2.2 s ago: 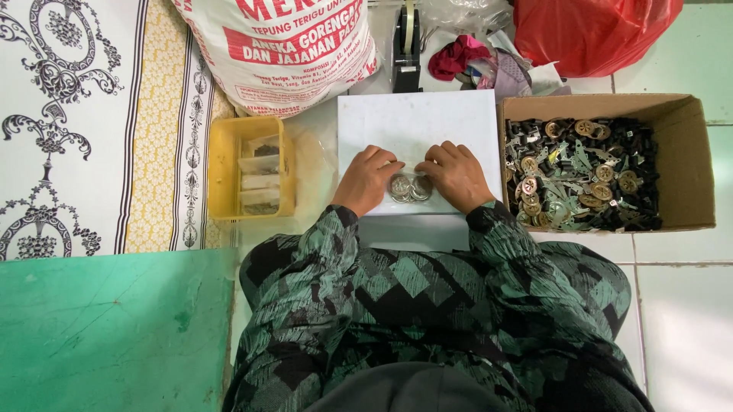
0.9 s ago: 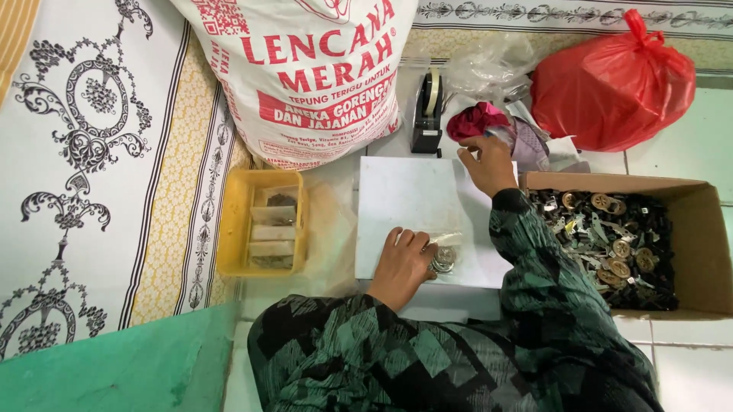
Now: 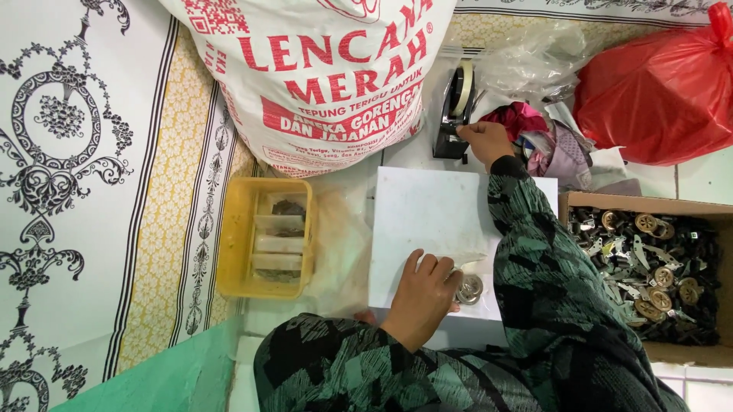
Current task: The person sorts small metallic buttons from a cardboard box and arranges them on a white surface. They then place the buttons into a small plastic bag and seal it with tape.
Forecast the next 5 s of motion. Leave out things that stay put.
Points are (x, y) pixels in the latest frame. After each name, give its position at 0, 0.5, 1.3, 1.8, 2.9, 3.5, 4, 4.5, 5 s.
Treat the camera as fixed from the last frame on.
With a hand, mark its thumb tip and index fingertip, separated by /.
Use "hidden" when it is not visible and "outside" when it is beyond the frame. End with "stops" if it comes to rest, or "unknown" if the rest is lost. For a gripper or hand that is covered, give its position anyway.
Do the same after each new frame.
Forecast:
small clear plastic bag of metal buttons: (464, 285) (464, 285) (462, 285) (462, 284) (456, 287) (462, 294) (466, 297) (459, 296) (461, 304)
strip of clear tape: (456, 121) (457, 116) (457, 123) (455, 139) (450, 150) (456, 159) (494, 190) (464, 269) (464, 278)
left hand: (457, 311)/(455, 275) (457, 307)/(452, 277) (452, 308)/(455, 277) (451, 306)/(456, 277) (448, 309)/(451, 278) (453, 315)/(456, 285) (457, 317)/(458, 289) (445, 283)/(456, 267) (450, 288)/(453, 278)
right hand: (458, 126)/(459, 135) (466, 115)/(467, 125) (468, 122)/(470, 127) (459, 145)/(462, 144) (449, 153)/(465, 157) (452, 167)/(470, 170) (501, 187)/(498, 184) (477, 271)/(475, 265) (486, 277)/(481, 270)

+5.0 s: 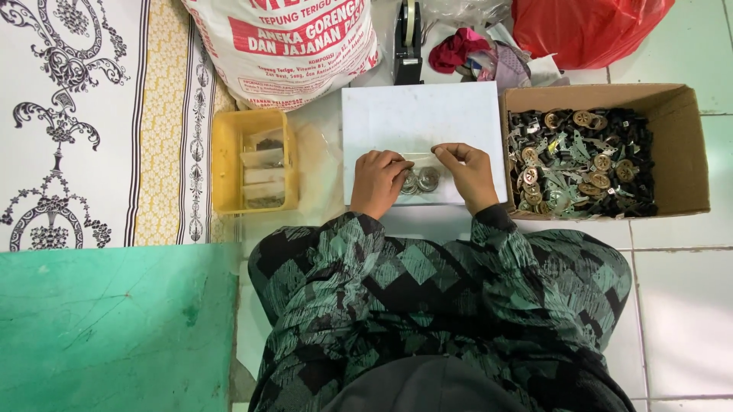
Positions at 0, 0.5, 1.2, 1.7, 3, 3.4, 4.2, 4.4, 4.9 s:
left hand: (408, 166)/(411, 160) (405, 164)/(408, 159) (407, 167)/(409, 164) (406, 168)/(407, 166) (405, 168)/(408, 165) (413, 177)/(411, 173) (393, 165)/(395, 159) (407, 171)/(411, 165) (410, 175)/(409, 174)
right hand: (436, 151)/(433, 150) (424, 165)/(425, 159) (419, 169)/(419, 166) (420, 166)/(422, 166) (432, 166)/(421, 166) (434, 163)/(421, 166) (453, 168)/(440, 164) (440, 171)/(425, 163) (431, 174)/(421, 168)

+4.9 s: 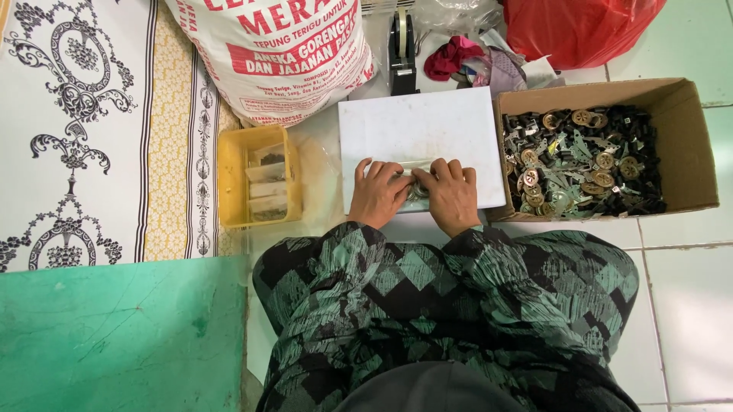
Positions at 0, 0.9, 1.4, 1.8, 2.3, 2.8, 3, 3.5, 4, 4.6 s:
small clear plastic bag of metal buttons: (416, 185) (417, 185) (413, 184) (408, 191) (422, 186) (395, 197) (396, 189) (400, 200) (408, 207) (409, 200)
left hand: (407, 183)/(407, 182) (409, 189)/(408, 181) (399, 195)/(387, 170) (404, 211)/(398, 178) (397, 197)/(374, 169) (373, 178)/(379, 174) (370, 180)/(384, 170) (391, 184)/(395, 172) (408, 188)/(406, 206) (413, 195)/(407, 188)
right hand: (428, 181)/(418, 175) (434, 181)/(421, 174) (420, 207)/(428, 175) (414, 213)/(415, 187) (438, 185)/(434, 181) (407, 217)/(405, 203) (415, 205)/(419, 186) (422, 183)/(425, 178) (422, 188)/(425, 187) (426, 185)/(429, 197)

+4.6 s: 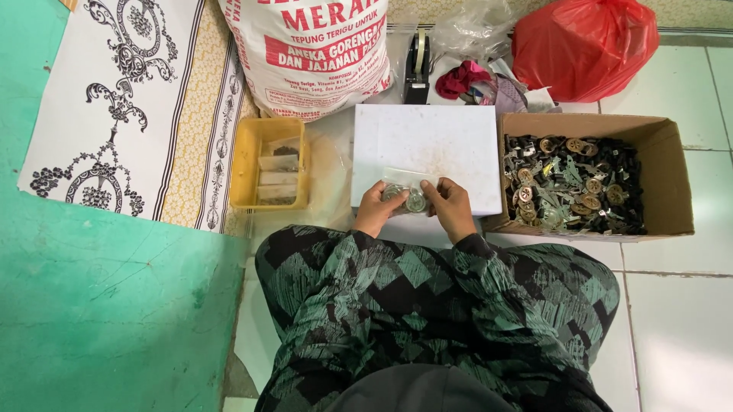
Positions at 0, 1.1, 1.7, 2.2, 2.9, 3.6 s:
left hand: (411, 192)/(406, 186) (403, 186)/(398, 176) (411, 185)/(407, 195) (397, 177)/(398, 177) (399, 177)/(407, 179) (393, 177)/(395, 172)

